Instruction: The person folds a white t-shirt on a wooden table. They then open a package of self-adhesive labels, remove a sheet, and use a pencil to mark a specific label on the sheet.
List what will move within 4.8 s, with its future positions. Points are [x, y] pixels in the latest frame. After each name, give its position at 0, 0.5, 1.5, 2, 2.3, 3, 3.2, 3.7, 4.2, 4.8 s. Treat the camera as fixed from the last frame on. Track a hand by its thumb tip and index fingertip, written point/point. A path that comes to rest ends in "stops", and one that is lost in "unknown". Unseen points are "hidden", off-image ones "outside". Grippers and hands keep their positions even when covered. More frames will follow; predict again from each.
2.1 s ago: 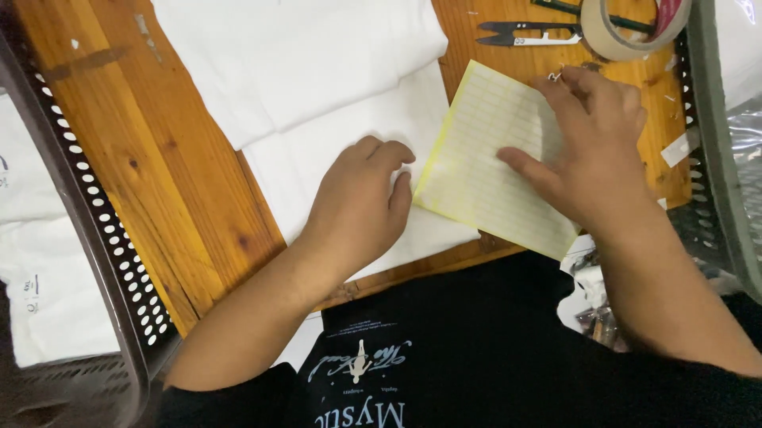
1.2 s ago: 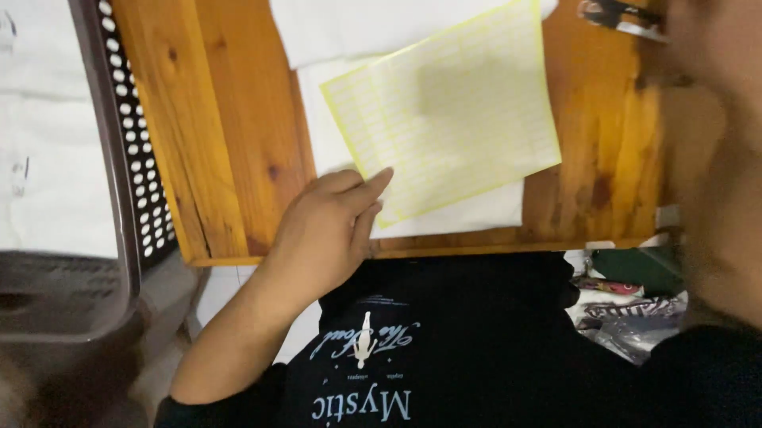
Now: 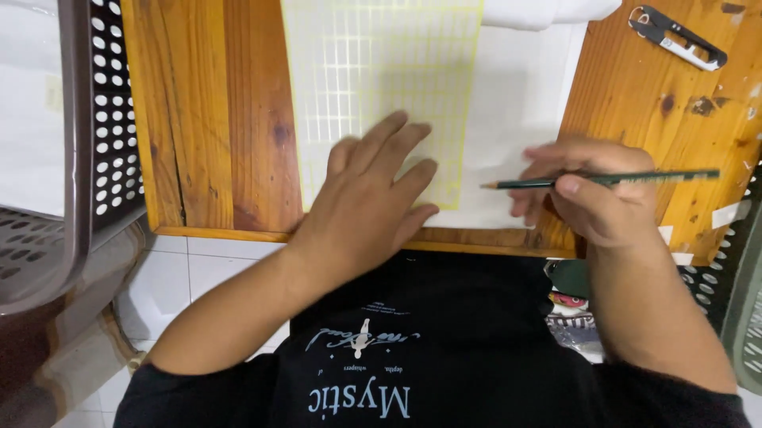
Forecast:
yellow sheet of adhesive labels: [379, 89] [372, 71] [371, 71] [372, 69] [372, 70] [371, 68] stops
dark green pencil: [601, 180] [555, 190] [545, 190] [546, 190] [551, 188] [548, 190] [552, 192] stops
left hand: [428, 209]/[427, 172] [424, 173]/[433, 168] [408, 152]/[412, 163] [408, 150]/[415, 163] [410, 154]/[418, 161] stops
right hand: [554, 183]/[533, 161] [459, 178]/[463, 176] [448, 167]/[457, 171] [449, 166]/[462, 175] [452, 162]/[464, 168] [452, 163]/[467, 167] [455, 162]/[469, 166] [456, 160]/[468, 166] stops

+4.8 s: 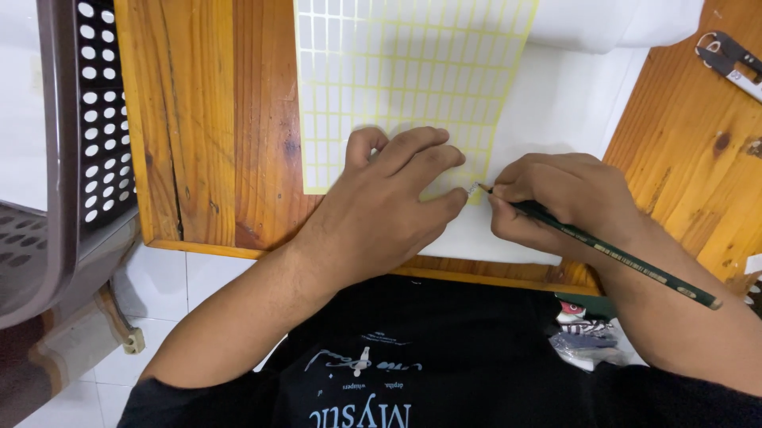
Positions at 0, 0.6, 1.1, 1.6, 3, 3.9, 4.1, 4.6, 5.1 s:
yellow sheet of adhesive labels: [408, 81] [404, 79] [401, 78] [403, 77] [389, 109] [389, 109] [389, 109] [401, 135] [554, 195]
dark green pencil: [599, 245] [592, 226] [560, 241] [554, 244] outside outside outside [717, 171] outside
small pencil-marked label sticker: [475, 189] [475, 189] [477, 186] [478, 186] hidden outside stops
left hand: [441, 192]/[454, 200] [456, 203]/[469, 166] [461, 199]/[476, 156] [462, 199]/[477, 160] outside outside outside outside [580, 89]/[614, 68]
right hand: [494, 191]/[508, 203] [515, 188]/[515, 187] [476, 202]/[500, 188] [487, 189]/[492, 194] outside outside outside [621, 88]/[626, 51] [682, 144]/[749, 81]

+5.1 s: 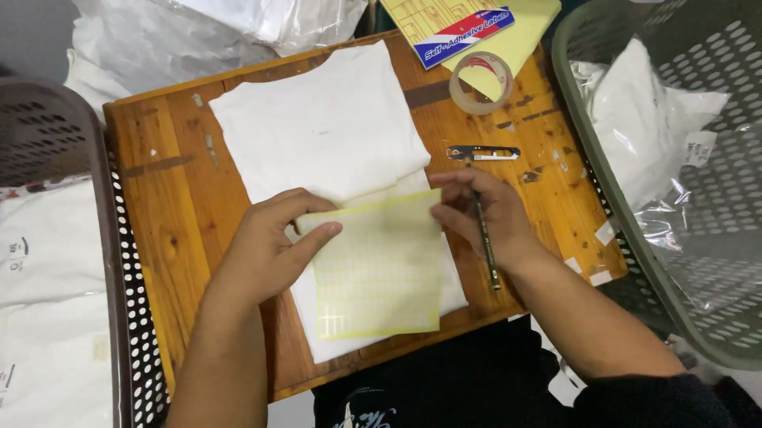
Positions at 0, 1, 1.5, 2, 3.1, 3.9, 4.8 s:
yellow sheet of adhesive labels: [375, 266] [518, 244] stops
dark green pencil: [483, 228] [504, 174] [550, 181] [540, 249] [462, 148] [490, 126] [490, 126]
black and white thread snips: [483, 153] [475, 153] [522, 158] [513, 141] stops
left hand: [335, 226]/[342, 213] [311, 199]/[304, 175] [326, 212]/[327, 180] [327, 210]/[328, 180] [304, 221]/[295, 184] [274, 151]/[269, 157] [258, 136]/[252, 137]
right hand: [435, 211]/[438, 176] [500, 168]/[483, 144] [536, 174]/[530, 151] [511, 248]/[508, 213] [446, 162]/[465, 125] [366, 114]/[362, 107] [369, 99]/[360, 78]

